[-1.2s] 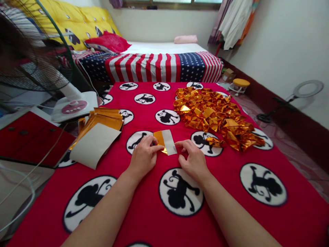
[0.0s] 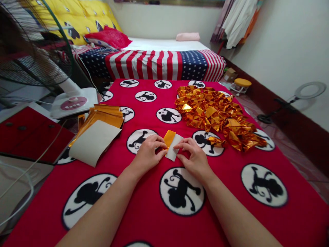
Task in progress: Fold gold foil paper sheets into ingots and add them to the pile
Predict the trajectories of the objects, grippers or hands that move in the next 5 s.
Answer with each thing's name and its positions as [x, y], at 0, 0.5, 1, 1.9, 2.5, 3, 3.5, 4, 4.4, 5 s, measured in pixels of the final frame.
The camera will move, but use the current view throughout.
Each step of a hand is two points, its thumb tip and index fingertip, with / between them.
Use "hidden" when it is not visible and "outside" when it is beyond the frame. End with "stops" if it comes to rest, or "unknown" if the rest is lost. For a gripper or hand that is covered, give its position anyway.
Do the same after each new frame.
right hand: [179, 153]/[174, 148] [178, 160]/[172, 149] [180, 161]/[171, 149] [173, 155]/[168, 155] [172, 151]/[173, 154] [172, 150]/[174, 153] [171, 148]/[173, 150] [171, 148]/[173, 150] [173, 147]/[173, 148] [174, 149]/[174, 151]

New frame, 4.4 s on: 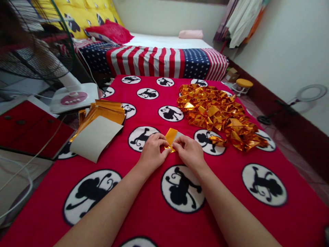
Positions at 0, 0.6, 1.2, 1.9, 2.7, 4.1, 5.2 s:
left hand: [170, 148]/[170, 148] [171, 148]/[170, 148] [172, 148]/[170, 148] [172, 149]/[170, 148] [170, 146]/[168, 146] [164, 143]/[163, 143] [169, 147]/[160, 146]

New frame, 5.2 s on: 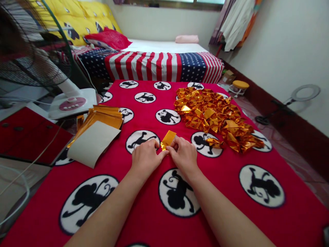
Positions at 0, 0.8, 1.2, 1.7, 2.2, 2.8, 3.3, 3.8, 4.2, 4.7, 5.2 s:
partly folded gold foil sheet: [168, 141] [168, 143] [167, 144] [162, 149] [163, 151] [163, 150] [163, 150] [162, 147] stops
left hand: [166, 150]/[158, 149] [157, 144]/[161, 146] [154, 140]/[160, 145] [158, 135]/[163, 138] [164, 146]/[166, 141] [165, 150]/[165, 147] [163, 151]/[165, 148] [164, 160]/[162, 158] [161, 158]/[159, 160] stops
right hand: [169, 147]/[173, 148] [177, 135]/[179, 126] [178, 136]/[175, 131] [174, 152]/[173, 156] [176, 156]/[168, 148] [172, 158]/[164, 156] [171, 160]/[167, 158] [168, 154]/[168, 155] [169, 152]/[169, 154] [166, 150]/[167, 152] [165, 150]/[167, 152]

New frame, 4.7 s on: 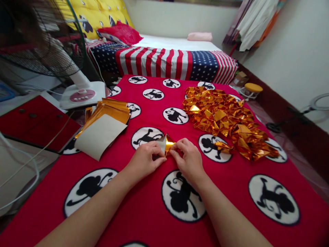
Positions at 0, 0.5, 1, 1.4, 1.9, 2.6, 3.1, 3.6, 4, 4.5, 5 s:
left hand: [165, 158]/[164, 161] [165, 157]/[165, 162] [163, 152]/[161, 157] [167, 154]/[164, 153] [166, 155]/[168, 153] [166, 158]/[168, 154] [167, 158]/[168, 154] [162, 161]/[168, 155] [161, 162]/[167, 157] [159, 147]/[161, 144] [159, 154]/[164, 152]
right hand: [172, 150]/[173, 152] [171, 150]/[172, 151] [170, 150]/[172, 152] [170, 150]/[172, 152] [170, 149]/[173, 151] [175, 148]/[175, 148] [177, 149]/[176, 148] [169, 153]/[172, 155] [168, 155]/[170, 158] [165, 160]/[165, 159] [175, 154]/[170, 155]

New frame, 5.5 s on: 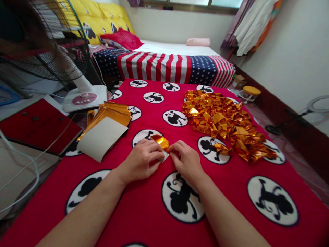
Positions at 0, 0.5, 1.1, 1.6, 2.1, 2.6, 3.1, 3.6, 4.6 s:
partly folded gold foil sheet: [162, 145] [161, 145] [160, 143] [159, 144] [162, 140] [164, 138] stops
left hand: [162, 160]/[165, 160] [159, 160]/[164, 160] [158, 157]/[164, 158] [163, 156]/[165, 155] [165, 149]/[164, 150] [165, 148]/[166, 148] [164, 145]/[163, 147] [164, 146]/[161, 145] [166, 144]/[167, 143]
right hand: [172, 153]/[169, 153] [170, 149]/[165, 151] [166, 147]/[166, 146] [167, 148]/[167, 147] [169, 145]/[172, 142] [171, 144]/[171, 145] stops

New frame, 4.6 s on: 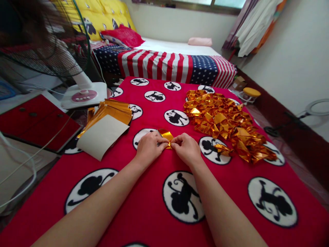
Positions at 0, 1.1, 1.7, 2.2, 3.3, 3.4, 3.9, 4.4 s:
left hand: [167, 143]/[168, 143] [167, 143]/[169, 143] [167, 143]/[168, 143] [166, 143]/[168, 142] [151, 137]/[154, 134] [153, 138]/[153, 136] [156, 138]/[160, 137] [158, 138]/[162, 139]
right hand: [172, 143]/[172, 144] [170, 147]/[172, 145] [175, 148]/[171, 141] [173, 152]/[168, 145] [177, 143]/[172, 144] [178, 143]/[173, 144] [176, 143]/[171, 145] [174, 145]/[171, 145]

